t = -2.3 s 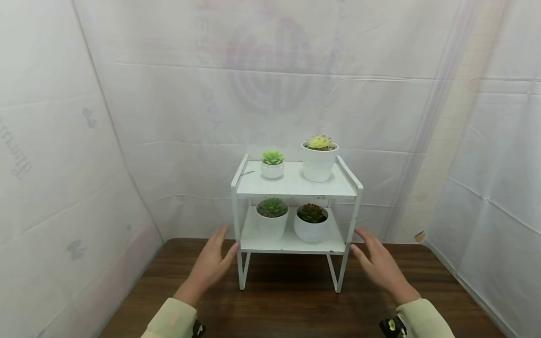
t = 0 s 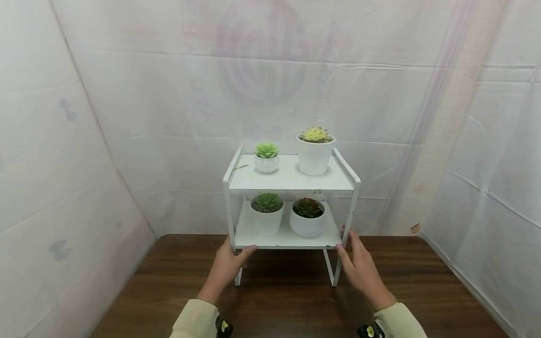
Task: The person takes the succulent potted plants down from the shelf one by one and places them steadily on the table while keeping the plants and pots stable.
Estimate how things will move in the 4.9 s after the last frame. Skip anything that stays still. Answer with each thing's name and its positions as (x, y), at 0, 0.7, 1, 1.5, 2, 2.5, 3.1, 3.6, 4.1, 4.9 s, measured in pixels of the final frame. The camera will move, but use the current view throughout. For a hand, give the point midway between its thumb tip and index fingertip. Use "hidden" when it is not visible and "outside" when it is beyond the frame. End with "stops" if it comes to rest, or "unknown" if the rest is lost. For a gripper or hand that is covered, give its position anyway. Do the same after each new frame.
right hand: (334, 237) (333, 236) (334, 237) (333, 237) (339, 236) (340, 234) (326, 230) (318, 228) (313, 224) (311, 220)

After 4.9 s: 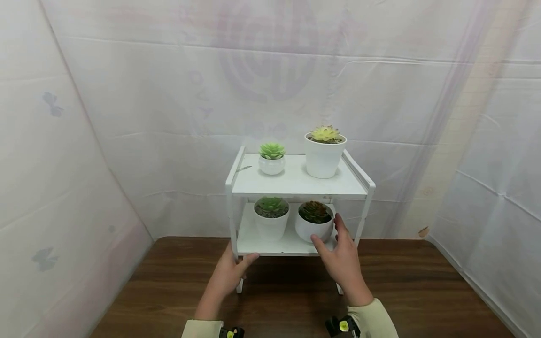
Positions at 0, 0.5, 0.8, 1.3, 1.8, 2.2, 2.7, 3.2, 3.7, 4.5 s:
right hand: (319, 226) (318, 221) (317, 219) (315, 217) (313, 215) (312, 215) (311, 216) (312, 217) (312, 219) (315, 225)

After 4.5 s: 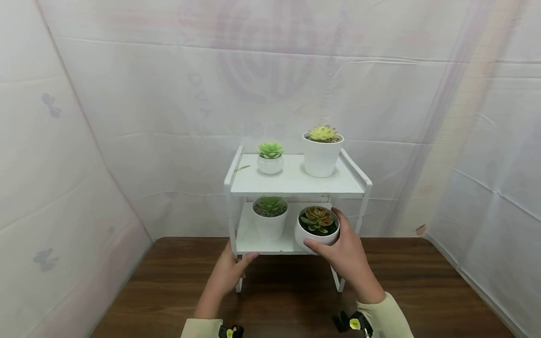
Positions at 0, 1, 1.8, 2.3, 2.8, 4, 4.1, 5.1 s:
round white pot with red-green succulent: (318, 229) (328, 248) (342, 256) (349, 260) (356, 260) (371, 257) (371, 257) (384, 253)
right hand: (313, 223) (323, 241) (335, 250) (342, 253) (350, 253) (366, 250) (366, 250) (381, 244)

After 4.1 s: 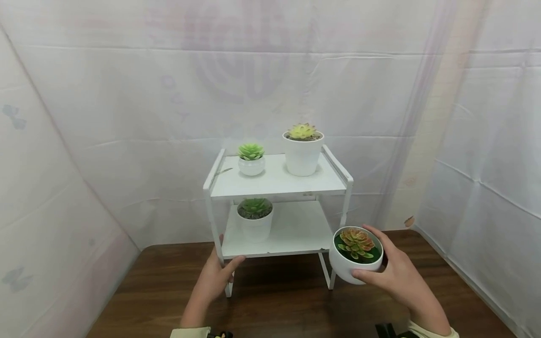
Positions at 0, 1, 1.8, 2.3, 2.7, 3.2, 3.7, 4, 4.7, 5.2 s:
round white pot with red-green succulent: (356, 253) (370, 248) (369, 247) (367, 247) (364, 247) (363, 248) (359, 251) (359, 252) (357, 255) (356, 258)
right hand: (351, 247) (367, 240) (366, 239) (365, 240) (362, 241) (360, 243) (356, 245) (356, 246) (355, 250) (353, 252)

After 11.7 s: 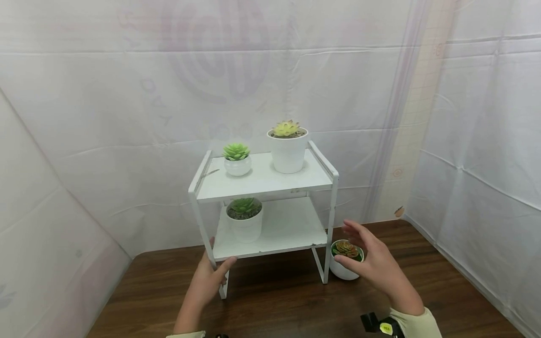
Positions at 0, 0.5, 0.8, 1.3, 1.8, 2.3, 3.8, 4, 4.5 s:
right hand: (333, 239) (332, 238) (325, 239) (312, 239) (301, 235) (289, 227) (261, 215) (257, 215) (251, 214)

